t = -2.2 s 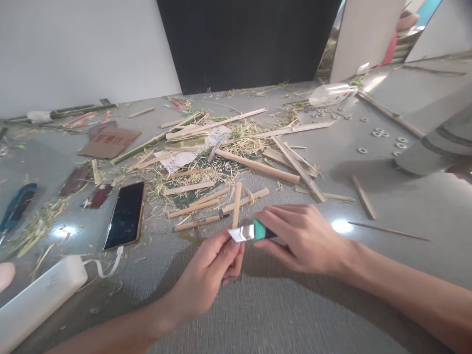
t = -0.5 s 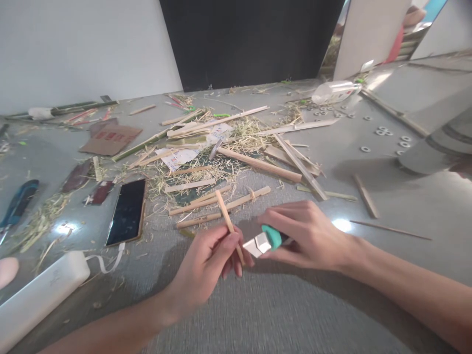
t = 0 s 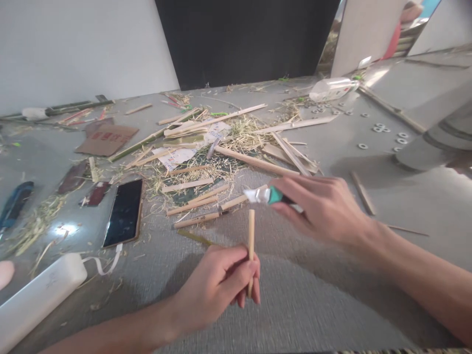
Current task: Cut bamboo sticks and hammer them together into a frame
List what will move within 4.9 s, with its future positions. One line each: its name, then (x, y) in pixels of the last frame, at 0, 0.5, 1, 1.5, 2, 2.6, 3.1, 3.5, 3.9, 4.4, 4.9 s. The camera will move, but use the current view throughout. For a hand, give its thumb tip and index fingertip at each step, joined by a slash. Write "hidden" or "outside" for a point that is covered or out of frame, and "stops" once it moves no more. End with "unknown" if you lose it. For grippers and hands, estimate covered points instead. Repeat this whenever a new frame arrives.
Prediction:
green and black utility knife: (273, 196) (259, 235) (284, 180) (263, 219) (269, 205) (258, 228) (289, 177) (257, 235) (286, 173) (257, 229) (282, 179)
short thin bamboo stick: (251, 252) (240, 237) (237, 234) (239, 236) (235, 233) (236, 233) (251, 256) (238, 238) (255, 260) (237, 235) (240, 237)
left hand: (256, 257)/(254, 287) (248, 246)/(249, 265) (247, 245)/(248, 266) (248, 248)/(247, 268) (243, 238)/(239, 257) (245, 242)/(245, 255) (260, 265)/(248, 284) (248, 246)/(247, 262) (264, 267)/(250, 285) (247, 240)/(246, 258) (249, 247)/(248, 265)
right hand: (272, 210)/(274, 200) (261, 249)/(257, 228) (283, 188)/(283, 187) (266, 231)/(264, 215) (268, 215)/(269, 207) (259, 244)/(257, 226) (284, 187)/(282, 184) (258, 248)/(256, 230) (282, 185)/(284, 185) (258, 241)/(257, 226) (281, 185)/(285, 188)

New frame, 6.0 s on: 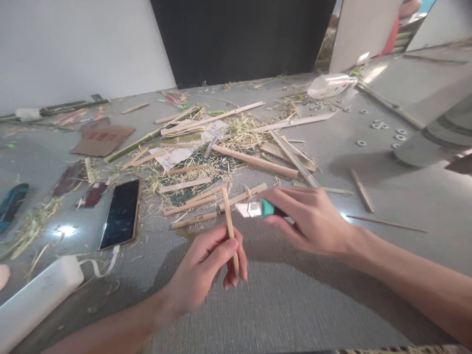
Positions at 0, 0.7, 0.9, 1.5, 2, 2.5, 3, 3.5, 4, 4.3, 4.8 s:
green and black utility knife: (265, 207) (301, 153) (291, 168) (284, 192) (279, 196) (282, 195) (278, 206) (266, 233) (260, 228) (259, 221) (258, 219)
short thin bamboo stick: (231, 232) (270, 288) (247, 237) (226, 218) (221, 221) (223, 224) (217, 231) (219, 220) (225, 218) (220, 215) (224, 217)
left hand: (238, 237)/(240, 257) (273, 291)/(260, 315) (249, 255)/(255, 269) (218, 220)/(220, 216) (213, 227)/(214, 221) (211, 230)/(213, 224) (218, 234)/(222, 229) (230, 231)/(240, 242) (230, 228)/(242, 228) (225, 224)/(238, 224) (227, 225)/(240, 222)
right hand: (264, 221)/(262, 209) (294, 165)/(297, 171) (286, 171)/(290, 182) (262, 204)/(274, 217) (262, 211)/(270, 222) (261, 211)/(275, 224) (261, 224)/(277, 237) (253, 265)/(275, 247) (251, 248)/(272, 236) (250, 236)/(269, 225) (250, 233)/(266, 220)

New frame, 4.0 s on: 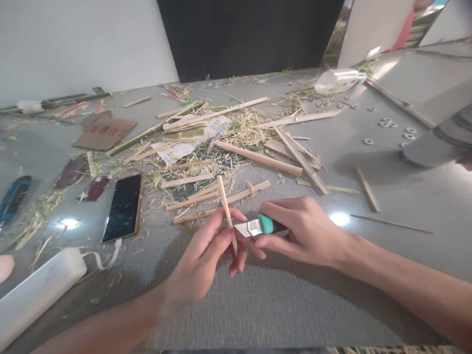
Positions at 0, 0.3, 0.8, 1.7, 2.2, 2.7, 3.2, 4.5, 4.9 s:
green and black utility knife: (263, 225) (262, 218) (262, 216) (266, 209) (268, 205) (267, 206) (263, 219) (273, 207) (265, 224)
short thin bamboo stick: (228, 214) (223, 211) (227, 213) (221, 210) (217, 208) (217, 207) (231, 214) (241, 225) (242, 219)
left hand: (234, 224)/(246, 225) (228, 220)/(242, 220) (230, 221)/(243, 219) (223, 217)/(237, 211) (219, 215)/(235, 206) (220, 214)/(235, 205) (232, 223)/(243, 231) (247, 239)/(249, 249) (248, 242)/(250, 254)
right hand: (255, 245)/(276, 233) (253, 232)/(272, 223) (253, 230)/(269, 218) (257, 219)/(275, 210) (258, 216)/(278, 209) (258, 217)/(276, 210) (254, 235)/(271, 221) (265, 218)/(284, 212) (259, 235)/(280, 220)

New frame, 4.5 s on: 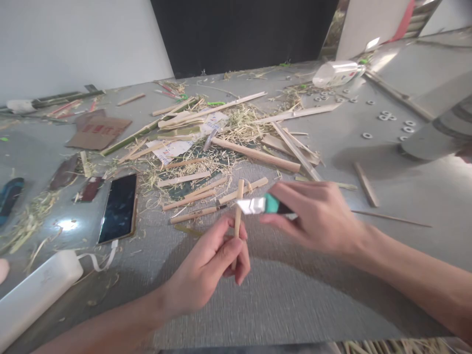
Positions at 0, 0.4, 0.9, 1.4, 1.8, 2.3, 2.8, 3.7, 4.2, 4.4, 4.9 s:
green and black utility knife: (270, 205) (262, 222) (269, 211) (296, 162) (263, 220) (303, 156) (290, 189) (286, 185) (288, 180) stops
short thin bamboo stick: (237, 223) (238, 217) (235, 220) (256, 249) (235, 219) (243, 221) (225, 219) (191, 191) (207, 239) (206, 238) (203, 236)
short thin bamboo stick with green side: hidden hidden hidden (188, 230) (188, 230) (188, 230) (188, 230) (188, 230) (188, 230) (188, 230) (205, 240)
left hand: (243, 238)/(246, 248) (245, 241)/(247, 253) (242, 234)/(243, 247) (255, 262)/(250, 276) (240, 233)/(241, 246) (241, 237)/(239, 258) (224, 219)/(224, 219) (199, 206)/(197, 225) (210, 240)/(206, 242) (213, 245)/(206, 245) (203, 239)/(201, 242)
right hand: (262, 216)/(282, 209) (255, 233)/(278, 218) (258, 224)/(280, 215) (278, 180)/(299, 182) (253, 237)/(275, 225) (291, 159)/(309, 178) (260, 206)/(265, 213) (262, 198)/(265, 206) (262, 188)/(271, 202) stops

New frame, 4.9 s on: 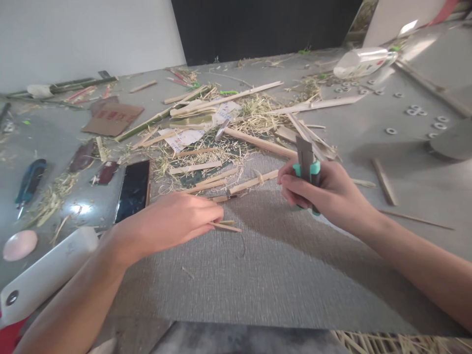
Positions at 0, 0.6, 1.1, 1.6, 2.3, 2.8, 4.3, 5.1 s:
green and black utility knife: (307, 169) (309, 164) (287, 177) (288, 174) (287, 172) (287, 174) (316, 161) (326, 157)
short thin bamboo stick: (214, 222) (193, 236) (189, 238) stops
short thin bamboo stick with green side: (218, 225) (201, 237) (196, 250) stops
flat pale bamboo strip: (216, 178) (216, 178) (216, 178) (216, 178) (209, 165) (204, 152) (231, 145) (250, 192)
bamboo piece with a node: (254, 181) (254, 181) (254, 180) (256, 171) stops
left hand: (215, 225)/(212, 228) (208, 229)/(187, 234) (198, 186)/(194, 191) (194, 176)/(195, 177) (194, 171)/(195, 175) (191, 163)/(195, 158) (217, 159)/(220, 174) (236, 190)/(246, 199)
right hand: (279, 177)/(287, 192) (284, 170)/(289, 186) (283, 182)/(281, 180) (290, 178)/(292, 179) (290, 178)/(288, 173) (289, 177)/(285, 173) (295, 164)/(294, 161) (290, 169)/(285, 172)

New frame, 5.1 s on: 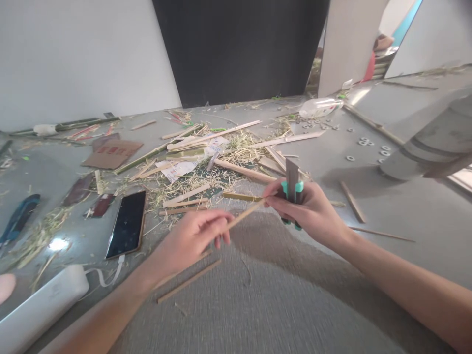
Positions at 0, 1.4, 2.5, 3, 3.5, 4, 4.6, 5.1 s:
green and black utility knife: (293, 188) (260, 216) (272, 198) (303, 167) (294, 162) (288, 218) (284, 229) (269, 249)
flat pale bamboo strip: (237, 218) (233, 209) (233, 221) (235, 224) (270, 264) (247, 234) (236, 231) (230, 236)
left hand: (225, 217)/(234, 225) (236, 227)/(237, 245) (235, 242)/(239, 265) (239, 252)/(243, 276) (258, 268)/(255, 296) (239, 236)/(244, 254) (233, 238)/(229, 235) (224, 237)/(225, 238)
right hand: (267, 198)/(265, 200) (261, 220)/(269, 218) (276, 200)/(281, 201) (298, 175)/(304, 186) (292, 176)/(300, 185) (274, 222)/(273, 217) (275, 231)/(270, 228) (272, 250)/(255, 247)

